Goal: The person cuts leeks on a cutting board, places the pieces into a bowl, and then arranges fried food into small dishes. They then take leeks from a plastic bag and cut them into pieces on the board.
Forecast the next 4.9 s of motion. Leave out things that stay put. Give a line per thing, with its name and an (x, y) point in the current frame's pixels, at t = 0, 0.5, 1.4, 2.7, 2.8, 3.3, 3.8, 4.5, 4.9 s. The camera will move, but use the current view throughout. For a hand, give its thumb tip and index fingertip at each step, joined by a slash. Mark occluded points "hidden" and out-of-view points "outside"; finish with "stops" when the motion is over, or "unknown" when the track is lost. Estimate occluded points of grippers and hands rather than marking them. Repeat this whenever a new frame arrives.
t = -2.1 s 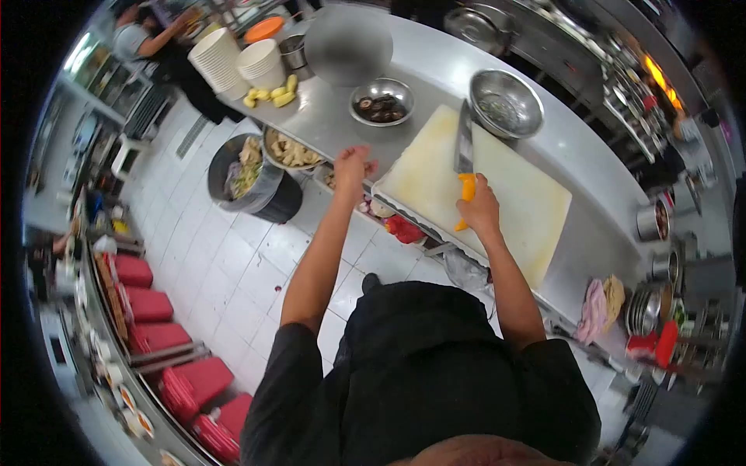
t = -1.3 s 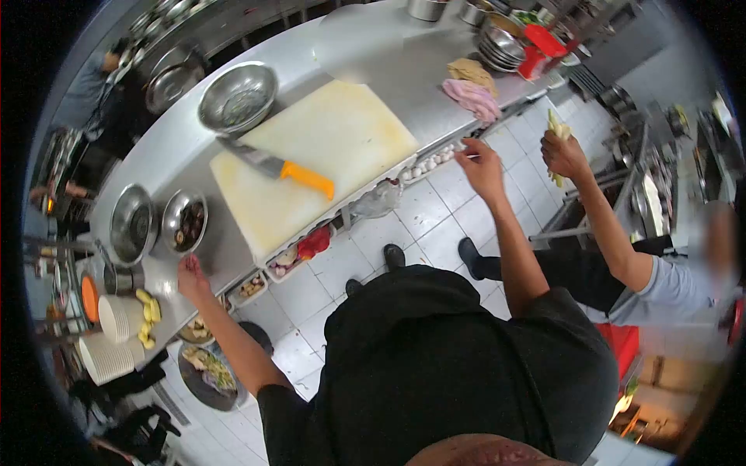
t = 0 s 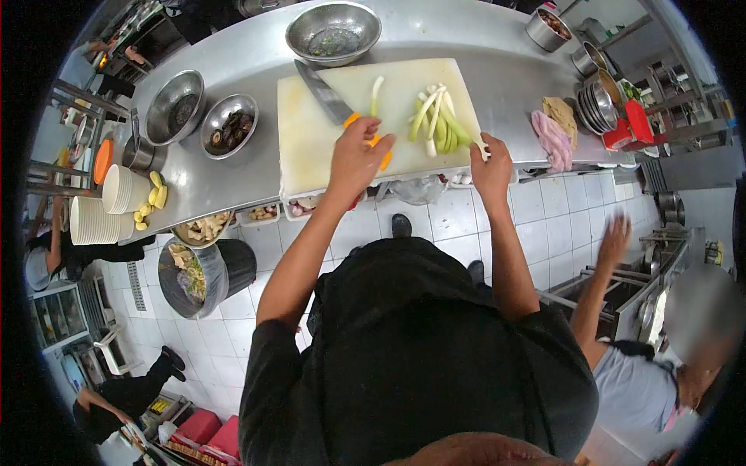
knife with orange handle: (345, 115) (345, 115) (390, 133) (506, 108) stops
bunch of leeks: (438, 119) (436, 100) (454, 111) (430, 100) (410, 94) (392, 101) (390, 95) (391, 97) (388, 100)
left hand: (389, 138)/(376, 121) (314, 130)/(304, 124) (305, 154)/(299, 152) (427, 117)/(402, 94) (410, 110)/(392, 86) (379, 102)/(367, 91) (394, 117)/(380, 83) (392, 112)/(376, 80) (382, 121)/(373, 85)
right hand: (474, 147)/(483, 136) (418, 125)/(419, 109) (418, 159)/(418, 146) (422, 135)/(425, 122) (397, 130)/(398, 118) (457, 110)/(457, 101) (437, 124)/(430, 119) (416, 141)/(425, 143) (425, 150)/(427, 142)

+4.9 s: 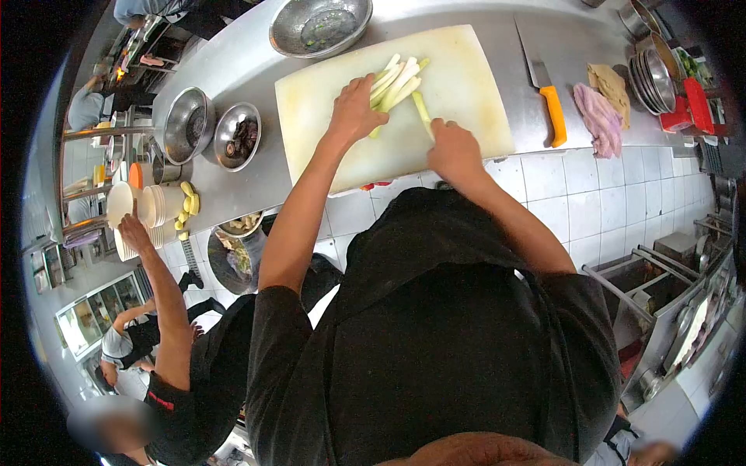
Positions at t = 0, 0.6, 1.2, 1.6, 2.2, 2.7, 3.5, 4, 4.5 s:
left hand: (385, 116)/(370, 75) (355, 103)/(347, 78) (344, 96)/(333, 74) (342, 114)/(338, 96) (338, 43)/(343, 20) (373, 65)/(379, 48) (412, 99)/(401, 80) (424, 102)/(413, 74) (393, 79)/(375, 49)
right hand: (436, 146)/(438, 135) (446, 98)/(432, 85) (460, 85)/(451, 77) (432, 85)/(426, 78) (471, 91)/(466, 81) (419, 70)/(409, 66) (518, 68)/(514, 59) (445, 75)/(439, 71) (492, 127)/(496, 131)

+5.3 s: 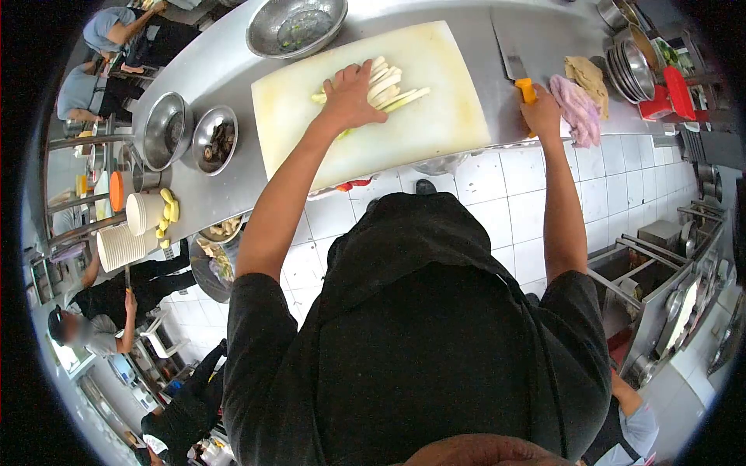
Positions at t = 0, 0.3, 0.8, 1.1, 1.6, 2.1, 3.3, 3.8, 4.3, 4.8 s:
knife with orange handle: (519, 73) (517, 77) (464, 129) (461, 129) (460, 125) (452, 132) (440, 139) (438, 185) (438, 183) (421, 160)
bunch of leeks: (371, 89) (370, 88) (367, 92) (366, 95) (356, 103) (362, 109) (384, 108) (377, 111) (375, 112) (368, 113)
left hand: (384, 121)/(367, 63) (385, 123)/(363, 62) (370, 96)/(358, 67) (364, 96)/(357, 69) (340, 99)/(336, 76) (367, 131)/(347, 93) (400, 125)/(395, 95) (388, 113)/(386, 106) (388, 111)/(387, 105) (377, 114)/(374, 105)
right hand: (522, 98)/(534, 87) (519, 112)/(524, 103) (471, 170)/(481, 139) (467, 174)/(476, 143) (466, 168)/(474, 138) (463, 174)/(467, 142) (447, 173)/(457, 155) (448, 222)/(459, 203) (442, 215)/(455, 207) (422, 187)/(439, 179)

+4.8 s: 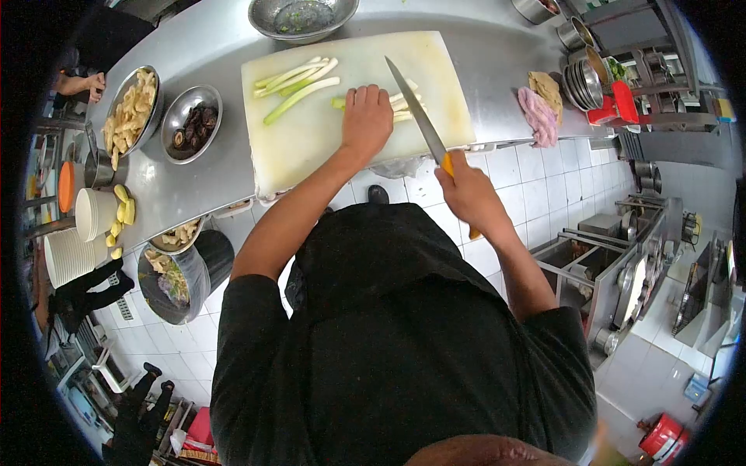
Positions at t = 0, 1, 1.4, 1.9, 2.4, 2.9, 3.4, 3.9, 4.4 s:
knife with orange handle: (437, 148) (423, 154) (413, 187) (400, 139) (413, 153) (397, 179) (384, 140) (380, 185) (366, 170)
bunch of leeks: (373, 105) (369, 113) (362, 112) (360, 113) (355, 115) (351, 118) (348, 118) (332, 120) (334, 118)
left hand: (385, 105)/(383, 97) (371, 105)/(369, 94) (371, 110)/(369, 104) (369, 109)/(366, 102) (361, 96)/(359, 90) (360, 111)/(358, 104) (359, 109)/(358, 103) (341, 109)/(341, 105) (341, 119)/(346, 111)
right hand: (441, 171)/(453, 166) (423, 176)/(439, 170) (416, 215)/(432, 210) (400, 158)/(414, 153) (413, 174)/(428, 171) (398, 202)/(413, 199) (381, 158)/(397, 155) (378, 205)/(395, 198) (360, 187)/(377, 181)

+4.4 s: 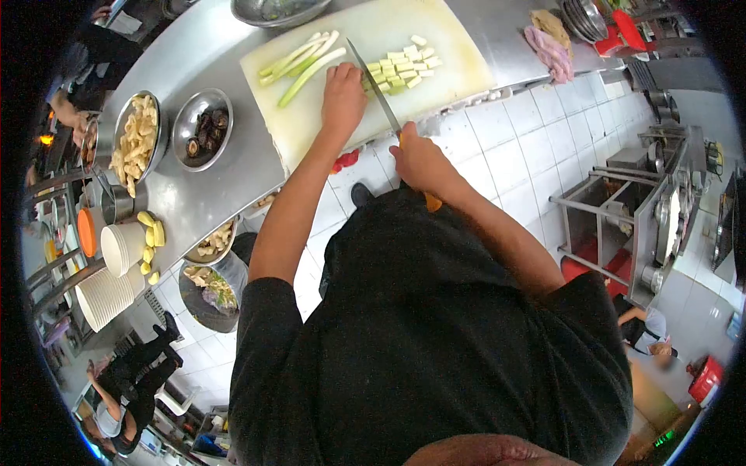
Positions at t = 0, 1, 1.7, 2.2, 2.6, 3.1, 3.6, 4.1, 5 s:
knife with orange handle: (396, 128) (429, 157) (452, 157) (517, 141) (522, 58) (500, 29) stops
chopped leek pieces: (403, 66) (403, 66) (403, 66) (403, 66) (435, 53) (437, 47) (399, 54) (395, 8) outside
left hand: (357, 85)/(361, 77) (327, 101)/(327, 93) (363, 85)/(362, 80) (395, 83)/(380, 56) (434, 83)/(401, 43) (420, 62)/(403, 37) (383, 39)/(377, 34) outside (417, 75)/(422, 58)
right hand: (394, 147)/(410, 138) (441, 184)/(449, 173) (458, 180)/(470, 171) (522, 173)/(529, 162) (521, 80)/(526, 67) (446, 89)/(441, 35) (393, 63)/(381, 32) (398, 14)/outside (501, 10)/(501, 6)

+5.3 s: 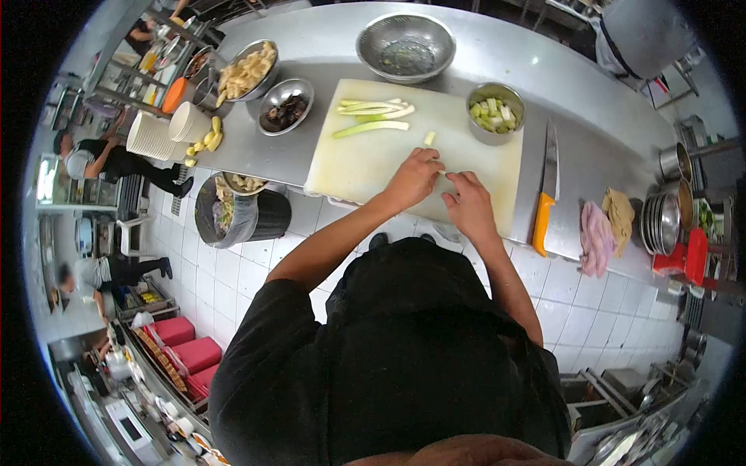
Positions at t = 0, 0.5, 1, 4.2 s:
left hand: (433, 177)/(441, 169) (467, 124)/(465, 113) (419, 161)/(422, 147) unknown
right hand: (449, 194)/(452, 177) (468, 182)/(473, 170) (500, 192)/(505, 184) (289, 48)/(296, 50)

